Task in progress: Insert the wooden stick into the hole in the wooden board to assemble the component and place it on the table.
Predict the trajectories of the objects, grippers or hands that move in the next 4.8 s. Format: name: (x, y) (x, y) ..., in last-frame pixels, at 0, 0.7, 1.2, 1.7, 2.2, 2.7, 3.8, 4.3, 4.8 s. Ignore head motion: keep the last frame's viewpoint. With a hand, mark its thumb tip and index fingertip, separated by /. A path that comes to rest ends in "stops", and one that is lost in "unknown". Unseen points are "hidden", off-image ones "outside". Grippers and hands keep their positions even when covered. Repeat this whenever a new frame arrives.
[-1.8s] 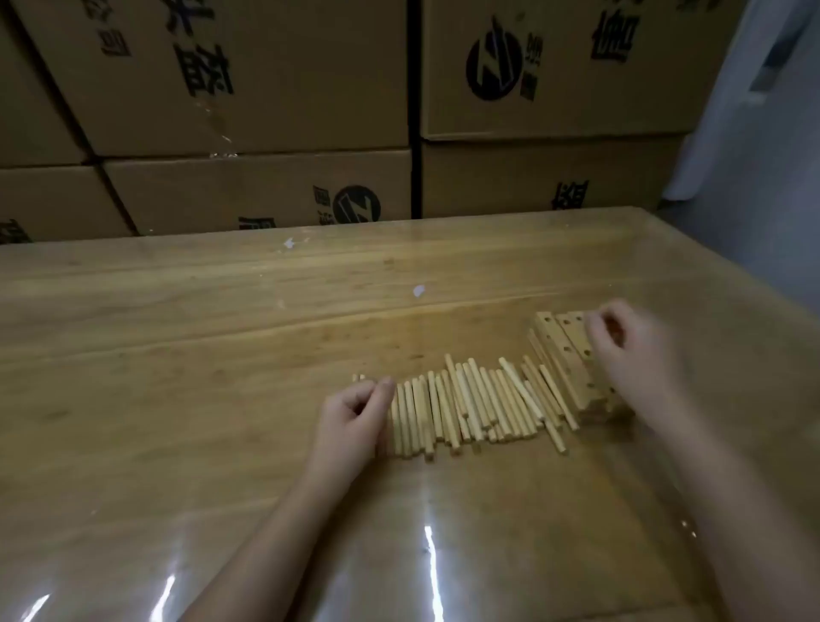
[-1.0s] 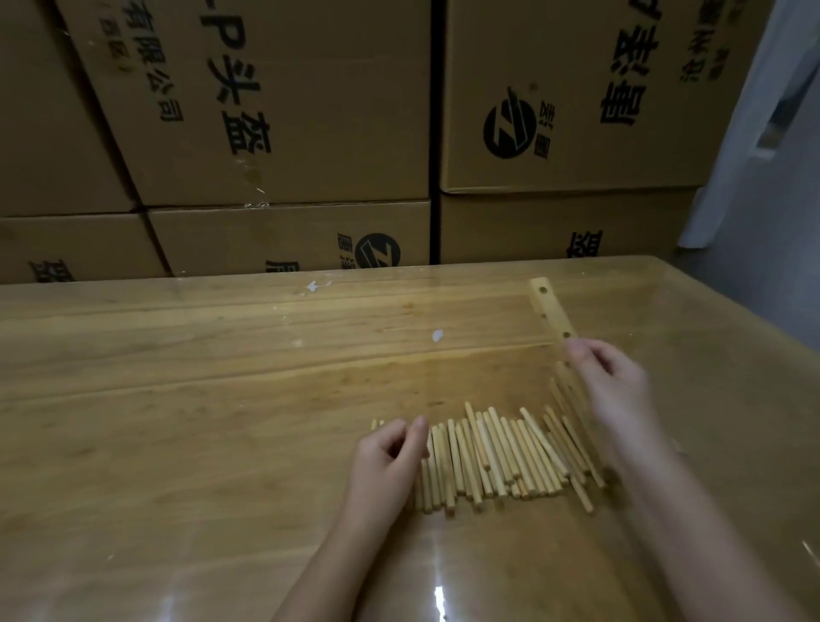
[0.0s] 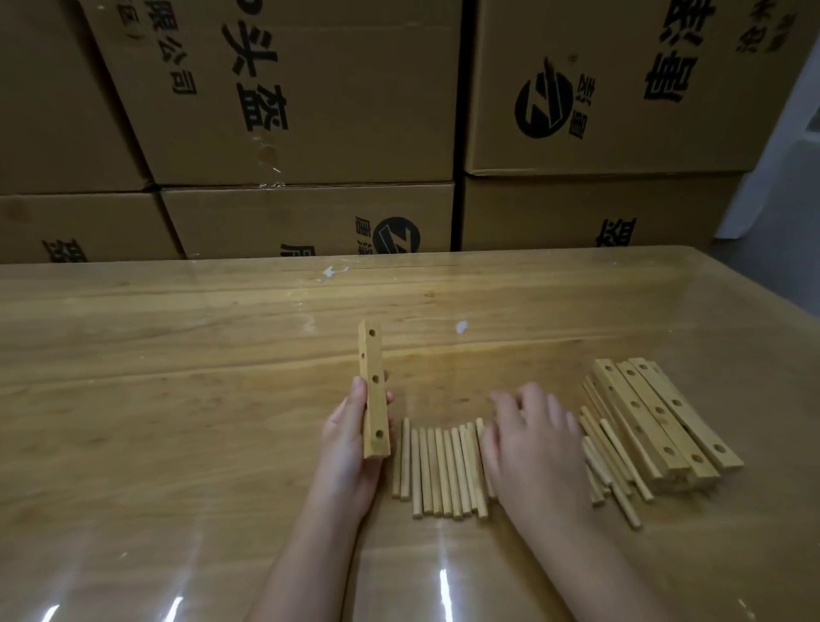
wooden board with holes: (374, 389) (396, 394) (403, 399) (409, 402) (407, 403) (427, 403) (419, 397) (422, 400) (424, 402)
round wooden stick: hidden hidden (472, 461) (470, 453) (501, 392) (508, 371) (491, 381) (495, 383) (496, 386)
left hand: (367, 382)/(393, 384) (390, 384)/(419, 396) (398, 386)/(425, 404) (405, 387)/(430, 415) (401, 391)/(412, 378) (421, 398)/(429, 375) (423, 403)/(426, 376) (426, 406)/(429, 379) (428, 408)/(431, 379)
right hand: (488, 439)/(491, 409) (491, 418)/(494, 404) (485, 423)/(486, 406) (458, 433)/(453, 407) (498, 394)/(498, 374) (510, 381)/(516, 366) (489, 388)/(495, 377) (492, 387)/(495, 379) (497, 389)/(493, 389)

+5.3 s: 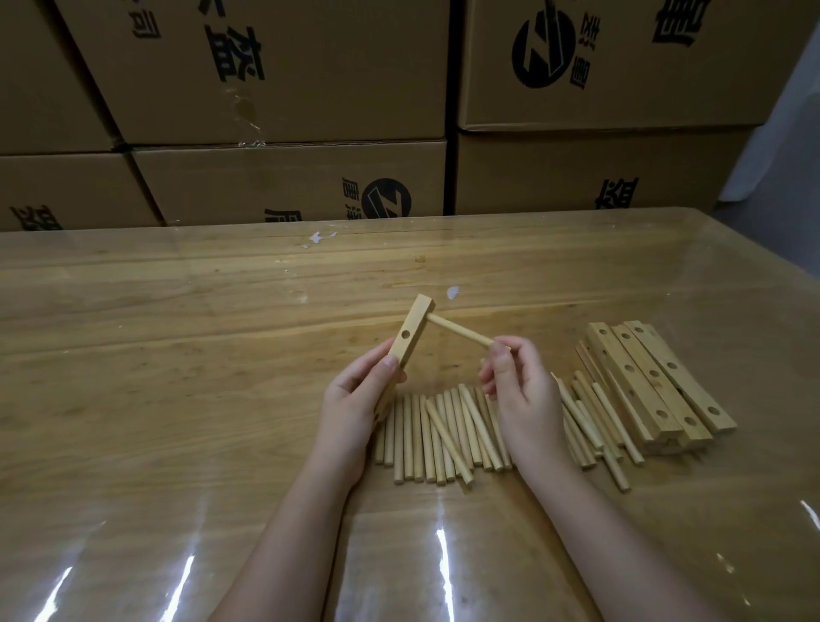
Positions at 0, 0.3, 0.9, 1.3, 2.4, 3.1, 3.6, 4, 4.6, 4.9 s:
wooden board with holes: (398, 357) (402, 361) (408, 364) (366, 357) (399, 360) (396, 360) (408, 367) (395, 361) (396, 360) (404, 364)
round wooden stick: (470, 335) (474, 339) (479, 341) (394, 285) (415, 281) (425, 283) (437, 296) (409, 285) (416, 283) (432, 288)
round wooden stick: (447, 441) (447, 441) (447, 441) (447, 441) (455, 353) (453, 351) (426, 493) (465, 591) (486, 455) (486, 455)
round wooden stick: hidden hidden hidden hidden hidden hidden hidden hidden (481, 385) (454, 375)
left hand: (395, 359)/(401, 337) (399, 362)/(407, 344) (406, 363)/(411, 343) (355, 348)/(368, 336) (401, 360)/(413, 347) (399, 364)/(408, 345) (411, 370)/(412, 355) (396, 358)/(403, 354) (397, 358)/(412, 350) (402, 362)/(420, 356)
right hand: (496, 349)/(482, 348) (499, 350)/(482, 363) (501, 345)/(484, 369) (420, 403)/(433, 365) (466, 360)/(477, 339) (470, 356)/(471, 334) (429, 387)/(437, 361) (431, 571)/(418, 515) (475, 382)/(455, 380) (448, 375)/(437, 359)

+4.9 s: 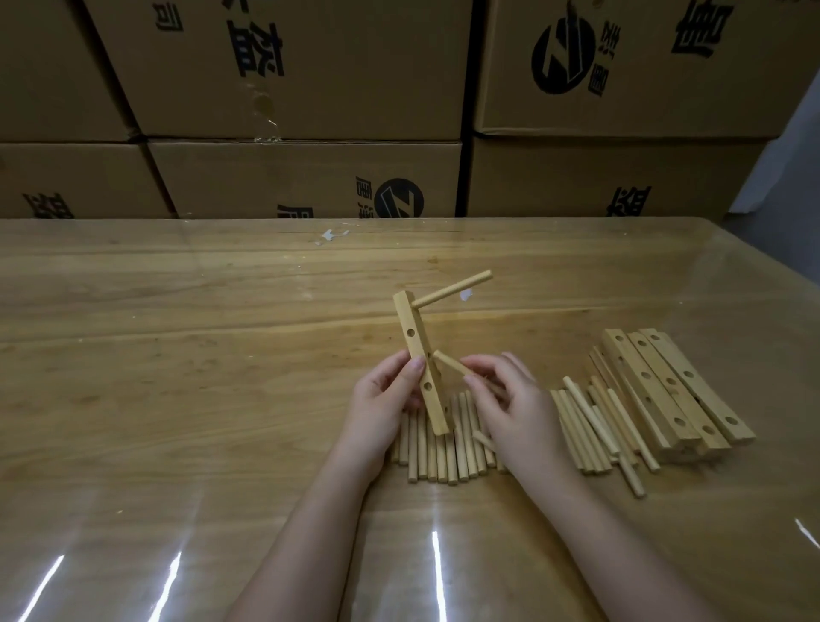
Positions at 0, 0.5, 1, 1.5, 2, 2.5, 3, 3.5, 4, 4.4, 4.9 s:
wooden board with holes: (422, 363) (429, 366) (432, 370) (426, 363) (411, 359) stops
round wooden stick: (452, 289) (469, 296) (482, 306) (466, 294) (421, 279) (415, 277) (403, 274) (398, 279) (414, 283) (408, 279) (396, 280)
round wooden stick: (505, 453) (505, 453) (505, 453) (505, 453) (513, 455) (493, 370) (493, 371) (496, 369) (497, 372) (496, 367) (495, 357)
round wooden stick: (471, 376) (478, 367) (483, 367) (476, 351) (446, 327) (445, 324) (438, 318) (441, 319) (454, 329) (451, 324) (442, 319)
left hand: (419, 361)/(437, 355) (430, 369)/(446, 360) (435, 375)/(443, 356) (427, 369)/(436, 352) (411, 357)/(426, 358) (409, 355)/(424, 352) (404, 352)/(415, 348) (405, 355)/(411, 343) (414, 362)/(420, 349) stops
right hand: (466, 376)/(455, 359) (476, 374)/(469, 357) (479, 370)/(469, 359) (489, 356)/(492, 319) (468, 450)/(489, 447) (525, 357)/(506, 359) (524, 358)/(505, 358) (506, 364)/(502, 354) (500, 367)/(500, 362) (510, 362)/(500, 349) (505, 364)/(505, 346)

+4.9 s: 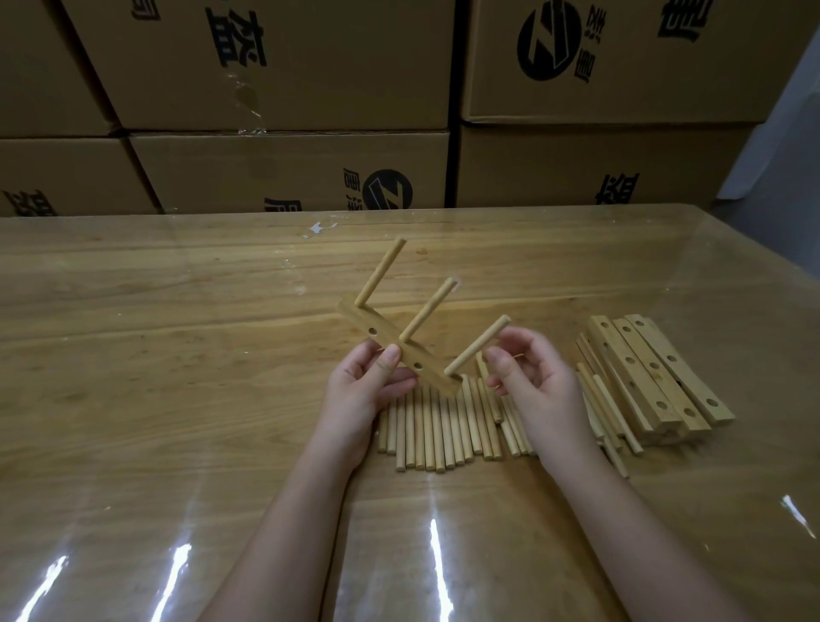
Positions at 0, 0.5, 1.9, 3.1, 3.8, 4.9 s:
wooden board with holes: (400, 348) (400, 347) (432, 360) (404, 289) (407, 269) (416, 260)
round wooden stick: (381, 272) (362, 273) (380, 313) (364, 263) (369, 243) (380, 233)
round wooden stick: (477, 345) (473, 318) (489, 308) (439, 253) (440, 242) (448, 230)
round wooden stick: (428, 309) (415, 297) (434, 310) (402, 258) (404, 243) (415, 231)
left hand: (396, 348)/(403, 340) (396, 347)/(400, 346) (384, 372)/(380, 348) (368, 296)/(358, 284) (375, 268)/(366, 256) (403, 282)/(391, 261)
right hand: (489, 352)/(488, 334) (461, 371)/(462, 354) (501, 351)/(494, 342) (503, 347)/(492, 354) stops

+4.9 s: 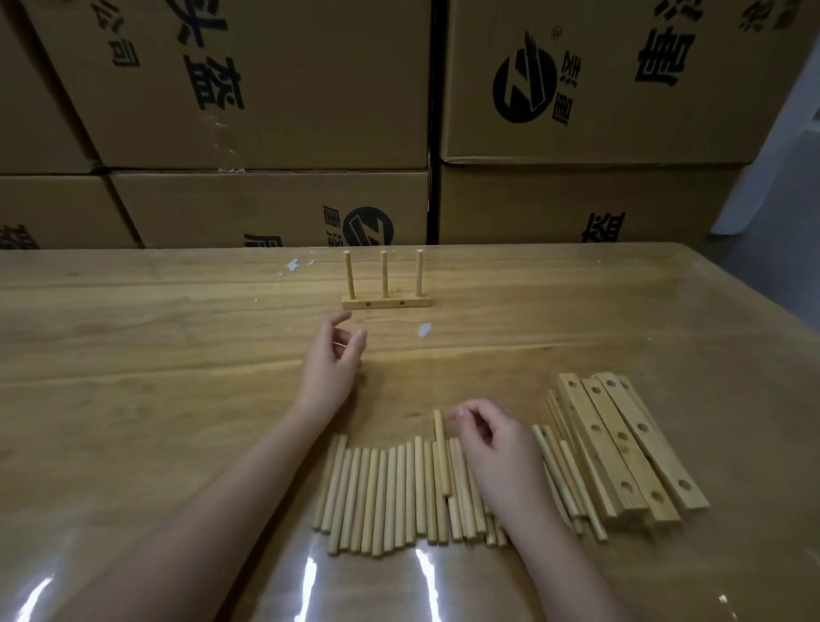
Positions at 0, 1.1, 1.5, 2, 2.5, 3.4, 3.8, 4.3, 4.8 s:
wooden board with holes: (630, 448) (623, 433) (669, 414) (443, 431) (373, 454) (300, 401) (319, 415) (338, 445) (349, 460)
round wooden stick: (442, 453) (442, 453) (442, 453) hidden hidden (440, 447) (433, 451) (458, 410) (447, 409)
left hand: (362, 331)/(352, 308) (338, 415)/(341, 391) (337, 415)/(341, 393) (348, 415)/(365, 422) (372, 441)/(389, 437) (285, 386)/(327, 385) (310, 388)/(348, 398) (353, 417)/(370, 423) (357, 430)/(380, 413)
right hand: (458, 411)/(446, 420) (624, 414)/(642, 394) (654, 397)/(675, 384) (454, 411)/(473, 379) (396, 444)/(417, 394) (419, 455)/(429, 415) (424, 455)/(429, 410) (449, 427)/(454, 402) (452, 420)/(449, 401)

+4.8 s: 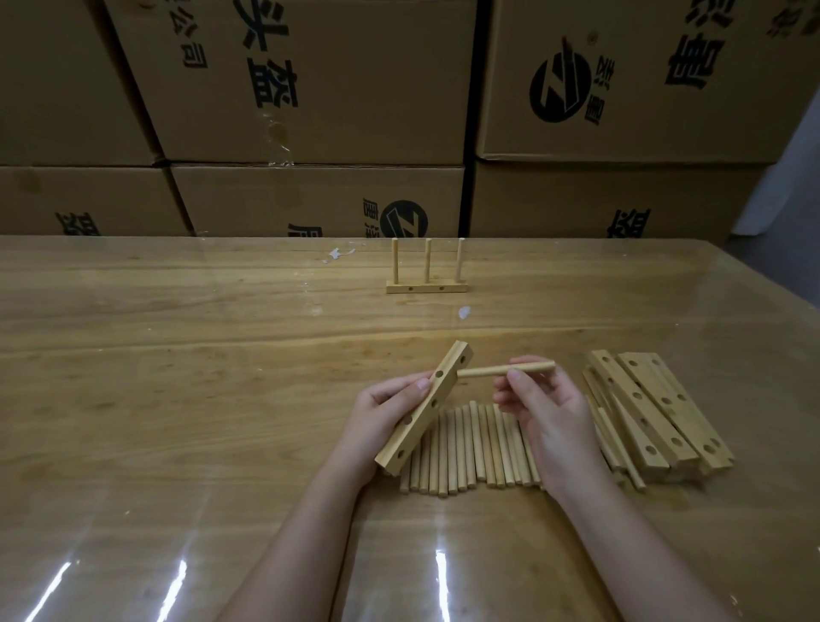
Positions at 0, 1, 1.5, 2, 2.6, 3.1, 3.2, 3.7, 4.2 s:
round wooden stick: (506, 369) (498, 374) (500, 374) (499, 378) (503, 382) (503, 380) (498, 376) (503, 379) (495, 384)
left hand: (429, 384)/(445, 373) (424, 378)/(436, 358) (427, 382)/(439, 361) (428, 383)/(440, 364) (430, 388)/(443, 372) (431, 383)/(440, 365) (429, 381)/(438, 361) (437, 389)/(447, 365) (434, 392)/(448, 365)
right hand: (511, 378)/(507, 364) (500, 389)/(496, 373) (504, 389)/(500, 370) (503, 391)/(500, 374) (506, 389)/(502, 380) (506, 387)/(498, 374) (504, 387)/(496, 370) (508, 386)/(503, 377) (503, 392)/(498, 381)

